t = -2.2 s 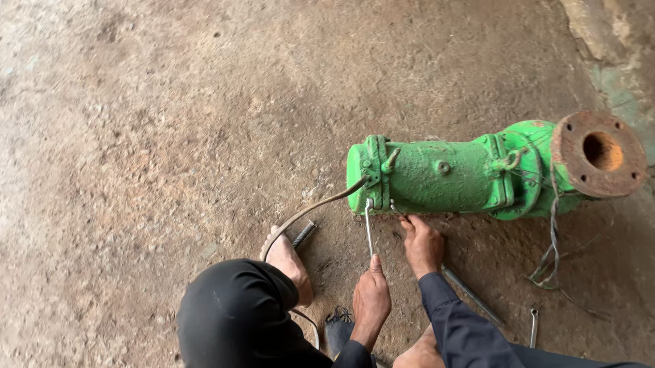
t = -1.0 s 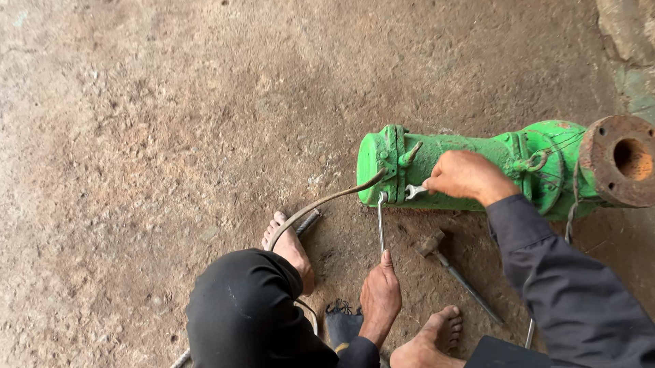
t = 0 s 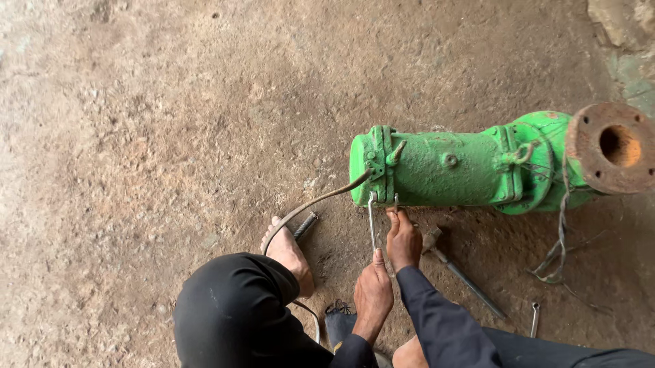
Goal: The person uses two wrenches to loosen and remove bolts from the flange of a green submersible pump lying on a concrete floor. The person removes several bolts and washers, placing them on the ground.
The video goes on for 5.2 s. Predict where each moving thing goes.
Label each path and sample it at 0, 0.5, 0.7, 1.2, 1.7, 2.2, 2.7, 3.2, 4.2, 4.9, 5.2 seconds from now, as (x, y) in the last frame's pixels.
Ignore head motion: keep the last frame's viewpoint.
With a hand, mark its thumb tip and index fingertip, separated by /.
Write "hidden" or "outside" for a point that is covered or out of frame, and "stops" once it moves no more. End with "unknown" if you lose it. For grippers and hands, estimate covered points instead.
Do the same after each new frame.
silver open-end wrench: (396, 208) (408, 207) (414, 208) (418, 206) (406, 207) (455, 223) (423, 197) (410, 199) (405, 202) (393, 210) (410, 212)
right hand: (394, 214)/(391, 218) (414, 213)/(413, 205) (417, 213)/(416, 205) (420, 212)/(422, 207) (410, 216)/(411, 215) (451, 232)/(451, 233) (426, 190)/(437, 191) (410, 193)/(425, 197) (406, 202)/(420, 208) (382, 222)/(382, 225) (414, 226)/(412, 225)

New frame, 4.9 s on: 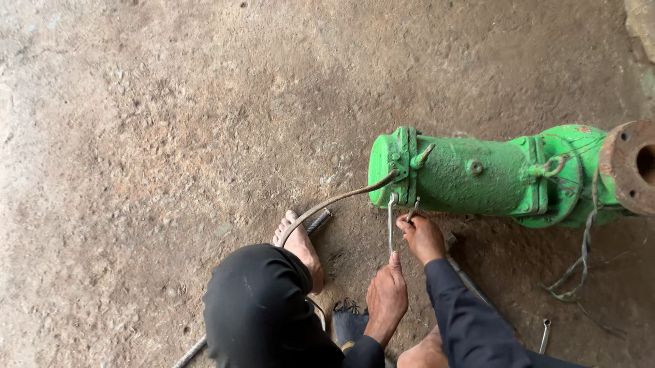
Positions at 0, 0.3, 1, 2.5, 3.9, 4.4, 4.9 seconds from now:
silver open-end wrench: (412, 212) (429, 215) (472, 231) (445, 213) (427, 214) (463, 207) (442, 204)
right hand: (400, 223)/(399, 225) (432, 228)/(430, 228) (480, 253)/(468, 248) (453, 217)/(456, 218) (431, 228)/(431, 228) (478, 223)/(475, 220) (451, 202)/(454, 204)

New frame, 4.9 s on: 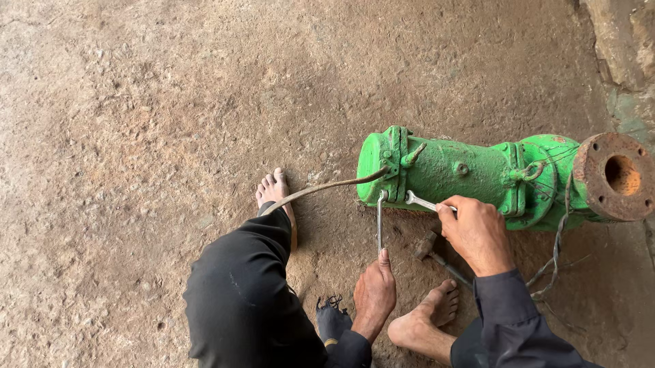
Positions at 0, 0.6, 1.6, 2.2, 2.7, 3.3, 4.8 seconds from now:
silver open-end wrench: (431, 205) (403, 221) (450, 209) (436, 201) (428, 208) (405, 218) (435, 204)
right hand: (440, 204)/(442, 206) (399, 246)/(397, 242) (470, 225)/(466, 220) (453, 199)/(451, 195) (438, 212)/(437, 206) (397, 235)/(399, 227) (448, 204)/(448, 199)

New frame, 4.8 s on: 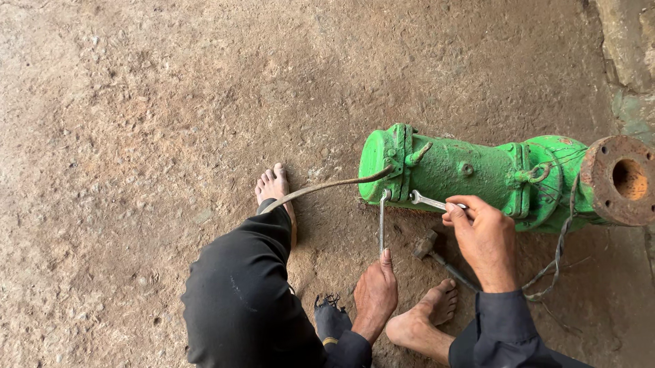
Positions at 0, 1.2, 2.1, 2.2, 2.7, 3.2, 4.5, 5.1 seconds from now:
silver open-end wrench: (437, 204) (432, 203) (393, 231) (389, 229) (441, 222) (432, 205) (406, 208) (429, 205)
right hand: (451, 205)/(450, 201) (445, 201)/(446, 197) (392, 249)/(390, 253) (387, 245)/(388, 252) (460, 228)/(459, 223) (443, 204)/(444, 201) (395, 212)/(390, 216) (414, 194)/(406, 205)

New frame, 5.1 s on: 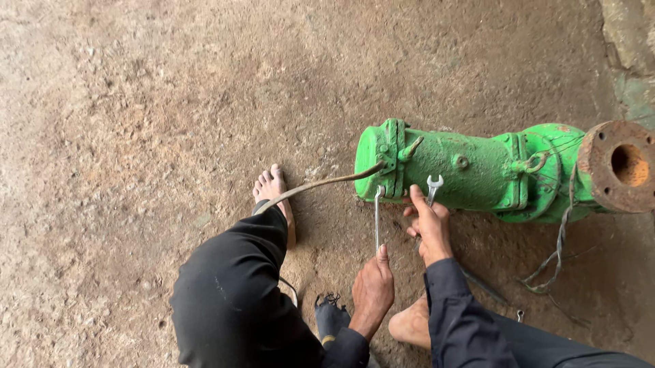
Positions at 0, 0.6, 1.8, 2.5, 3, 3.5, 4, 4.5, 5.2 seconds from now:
silver ring wrench: (377, 222) (376, 221) (370, 229) (361, 222) (354, 222) (311, 220) (333, 223) (336, 222) (330, 223)
silver open-end wrench: (430, 202) (425, 198) (421, 198) (442, 224) (406, 243) (420, 230) (400, 220) (414, 226) (418, 225)
small dark hex nut: (406, 193) (405, 194) hidden (399, 230) stops
left hand: (382, 247)/(386, 272) (381, 248)/(384, 274) (368, 252)/(371, 274) (358, 246)/(360, 261) (352, 243)/(352, 258) (317, 247)/(334, 255) (339, 252)/(351, 256) (340, 252)/(352, 252) (346, 244)/(349, 251)
right hand: (414, 191)/(407, 203) (410, 192)/(407, 200) (407, 206)/(403, 201) (426, 223)/(422, 228) (396, 242)/(395, 246) (426, 231)/(416, 223) (402, 229)/(386, 228) (408, 227)/(391, 236) (412, 227)/(396, 234)

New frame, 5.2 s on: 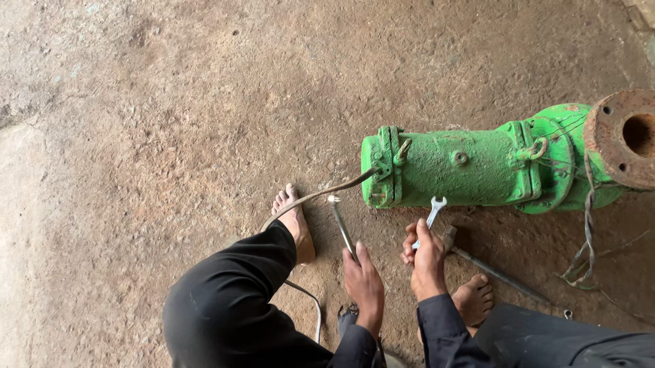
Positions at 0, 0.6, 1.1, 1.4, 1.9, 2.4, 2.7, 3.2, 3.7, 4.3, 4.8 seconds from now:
silver ring wrench: (343, 227) (312, 179) (312, 223) (315, 232) (321, 247) (323, 248) (337, 246) (344, 246) (344, 245) (387, 271) (385, 277)
silver open-end wrench: (430, 220) (448, 227) (422, 234) (418, 230) (379, 246) (400, 267) (393, 257) (397, 264) (393, 261) (456, 251) (439, 264)
rusty green-headed bolt: (379, 200) (357, 212) (340, 222) (322, 199) stops
left hand: (359, 246)/(366, 253) (338, 186)/(341, 192) (332, 223)/(330, 226) (332, 234)/(332, 236) (330, 255)/(340, 256) (330, 260)/(343, 260) (340, 263)/(351, 261) (342, 263)/(353, 262) (347, 261)/(356, 267) (384, 302)/(391, 305) (381, 297)/(375, 292)
right hand: (423, 222)/(408, 232) (441, 226)/(424, 231) (415, 237)/(419, 244) (405, 232)/(420, 235) (363, 248)/(366, 254) (389, 271)/(385, 276) (386, 265)/(379, 269) (388, 268)/(382, 271) (386, 267)/(382, 273) (454, 260)/(438, 254) (441, 269)/(431, 262)

